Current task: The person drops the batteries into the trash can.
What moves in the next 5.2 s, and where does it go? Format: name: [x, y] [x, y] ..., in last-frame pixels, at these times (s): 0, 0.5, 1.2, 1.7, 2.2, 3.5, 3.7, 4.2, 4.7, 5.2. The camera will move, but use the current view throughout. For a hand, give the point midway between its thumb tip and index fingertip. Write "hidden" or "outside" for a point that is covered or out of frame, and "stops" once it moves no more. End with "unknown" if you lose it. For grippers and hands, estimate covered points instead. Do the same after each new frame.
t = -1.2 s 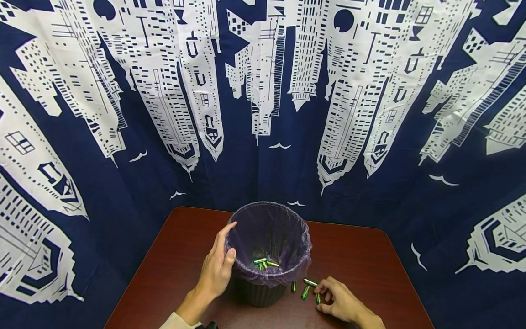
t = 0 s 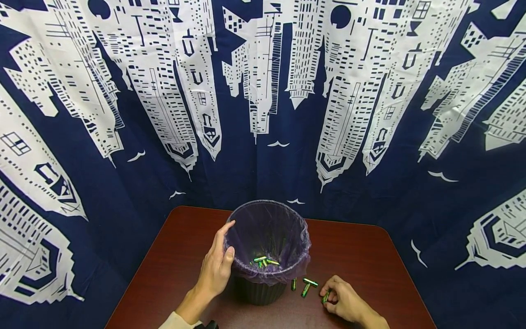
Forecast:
green battery: [326, 297] [328, 293] [327, 270] [326, 253] [323, 231] [291, 205] [284, 204] [270, 205] [264, 205] [264, 229]
right hand: [329, 303] [331, 298] [331, 272] [329, 254] [329, 233] [297, 207] [290, 205] [276, 206] [270, 207] [270, 207]

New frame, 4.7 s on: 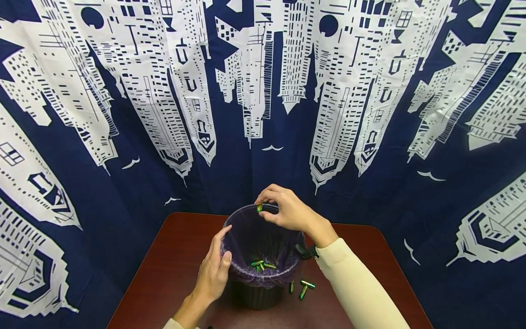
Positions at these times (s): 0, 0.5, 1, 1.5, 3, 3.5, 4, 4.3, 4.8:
green battery: [260, 208] [260, 232] [259, 257] stops
right hand: [265, 210] [265, 209] [271, 208] [279, 207] [309, 221] [315, 237] [317, 254] [315, 266] [314, 282]

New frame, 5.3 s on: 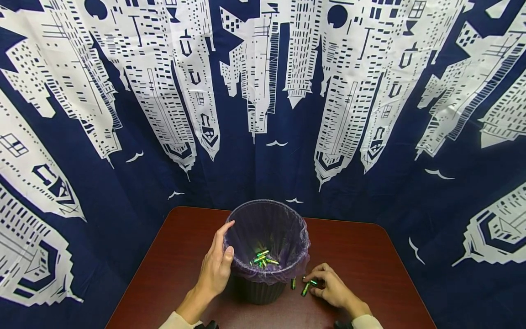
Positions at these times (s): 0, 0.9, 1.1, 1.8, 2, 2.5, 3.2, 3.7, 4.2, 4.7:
green battery: [306, 289] [310, 297] [312, 296] [314, 287] [314, 281] [315, 268] [319, 252] [323, 237] [318, 218] [305, 208]
right hand: [313, 287] [315, 299] [316, 299] [320, 288] [320, 283] [319, 269] [323, 253] [326, 238] [322, 219] [308, 208]

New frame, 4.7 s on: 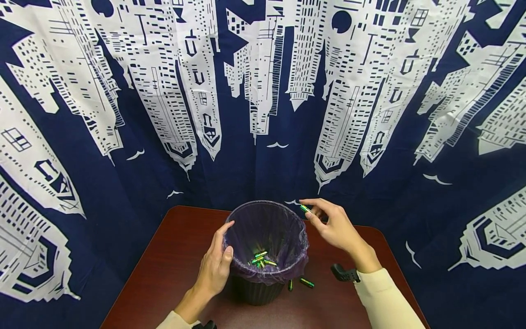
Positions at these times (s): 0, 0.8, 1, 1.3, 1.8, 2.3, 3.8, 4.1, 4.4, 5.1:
green battery: [306, 209] [273, 203] [269, 202] [263, 203] hidden hidden hidden hidden hidden hidden
right hand: [308, 209] [277, 203] [273, 203] [269, 203] [270, 204] [279, 207] [310, 233] [313, 251] [314, 263] [314, 280]

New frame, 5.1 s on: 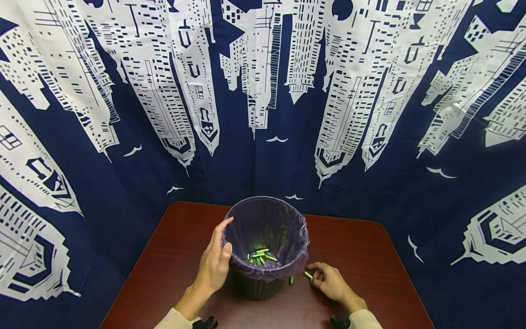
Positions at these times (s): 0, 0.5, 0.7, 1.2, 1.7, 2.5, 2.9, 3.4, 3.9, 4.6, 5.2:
green battery: [309, 276] [315, 273] [317, 272] [318, 273] [318, 275] [319, 276] [321, 275] [322, 252] [318, 223] [286, 207] [263, 204]
right hand: [314, 276] [318, 272] [318, 271] [318, 273] [320, 277] [322, 275] [322, 274] [323, 251] [321, 224] [289, 209] [266, 205]

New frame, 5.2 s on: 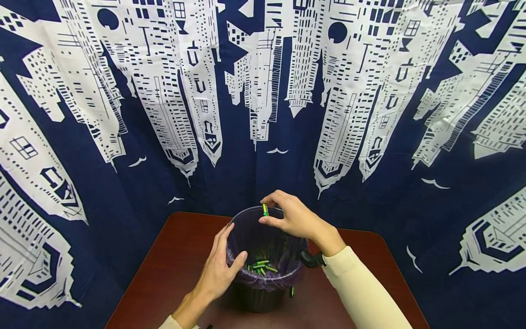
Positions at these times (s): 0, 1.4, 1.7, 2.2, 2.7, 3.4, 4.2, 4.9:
green battery: [292, 292] [292, 292] [292, 292] [292, 292] [292, 292] [292, 292] [298, 290] [311, 293]
right hand: [268, 213] [279, 215] [286, 215] [299, 223] [310, 234] [307, 278] [306, 293] [312, 295]

